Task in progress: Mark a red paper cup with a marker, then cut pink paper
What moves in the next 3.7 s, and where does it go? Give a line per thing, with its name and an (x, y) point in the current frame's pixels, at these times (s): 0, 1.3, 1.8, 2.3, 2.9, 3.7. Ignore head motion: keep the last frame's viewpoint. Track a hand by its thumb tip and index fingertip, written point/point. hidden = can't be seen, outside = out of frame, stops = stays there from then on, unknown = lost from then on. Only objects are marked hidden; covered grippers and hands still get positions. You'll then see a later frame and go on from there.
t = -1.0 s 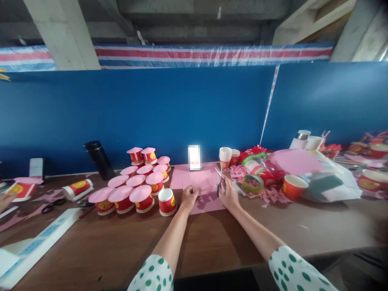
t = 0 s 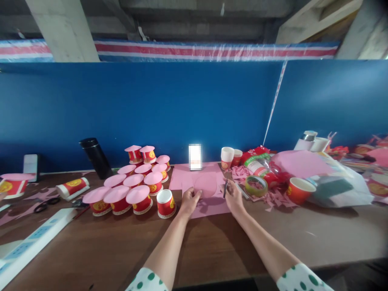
left hand: (203, 190)/(201, 193) (208, 195)/(207, 193) (207, 193)/(206, 198) (208, 195)/(207, 194) (207, 195)/(206, 198) (207, 194)/(205, 195)
right hand: (222, 185)/(223, 178) (220, 188)/(223, 181) (217, 190)/(221, 181) stops

